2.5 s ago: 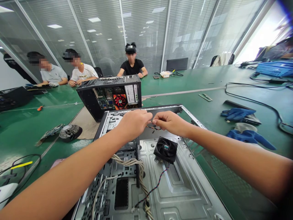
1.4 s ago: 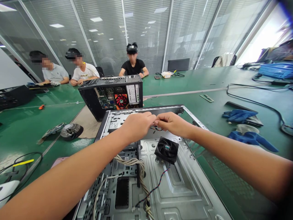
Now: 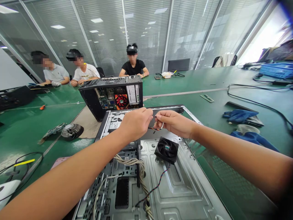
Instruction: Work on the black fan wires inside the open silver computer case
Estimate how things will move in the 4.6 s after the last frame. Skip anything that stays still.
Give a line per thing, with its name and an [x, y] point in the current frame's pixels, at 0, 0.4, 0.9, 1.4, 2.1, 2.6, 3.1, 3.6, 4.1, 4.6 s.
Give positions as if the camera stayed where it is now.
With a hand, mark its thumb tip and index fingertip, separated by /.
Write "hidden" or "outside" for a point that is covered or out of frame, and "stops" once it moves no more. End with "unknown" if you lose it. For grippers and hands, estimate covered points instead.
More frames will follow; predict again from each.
thin black wire with connector: [155, 122] [156, 121] [154, 123] [152, 123] [155, 124] [162, 118] [160, 121] [156, 120] stops
left hand: [151, 117]/[148, 119] [151, 117]/[150, 117] [151, 122]/[149, 125] [146, 117]/[146, 120] [153, 121]/[152, 123] [153, 117]/[157, 111] [152, 119]/[152, 120] [153, 120]/[150, 124] stops
right hand: [155, 117]/[158, 121] [157, 116]/[159, 118] [154, 120]/[155, 124] [153, 115]/[159, 126] [156, 110]/[154, 122] [155, 115]/[159, 120] [155, 120]/[157, 125] [157, 122]/[158, 127] [157, 121]/[159, 126] [157, 120]/[159, 124]

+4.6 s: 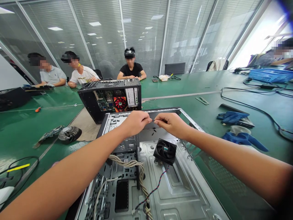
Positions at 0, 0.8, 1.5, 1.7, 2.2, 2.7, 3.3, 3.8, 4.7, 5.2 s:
thin black wire with connector: [154, 120] [154, 121] [154, 120] [154, 120] [154, 121] [154, 123] stops

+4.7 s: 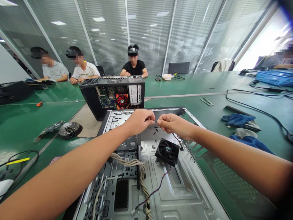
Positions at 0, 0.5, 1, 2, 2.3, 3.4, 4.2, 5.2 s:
thin black wire with connector: [160, 123] [158, 123] [158, 123] [158, 121] [158, 121] [156, 119] stops

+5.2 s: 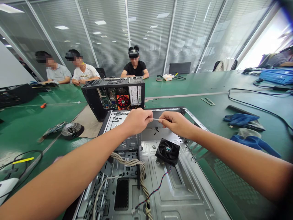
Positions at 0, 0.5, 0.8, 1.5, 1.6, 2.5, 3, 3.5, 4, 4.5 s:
left hand: [151, 119]/[149, 122] [152, 119]/[149, 122] [152, 119]/[150, 123] [152, 120]/[152, 122] [153, 120]/[152, 123] [154, 123]/[153, 126] stops
right hand: [160, 121]/[162, 125] [160, 121]/[162, 126] [160, 121]/[162, 125] [156, 120]/[159, 128] [156, 122]/[160, 129] stops

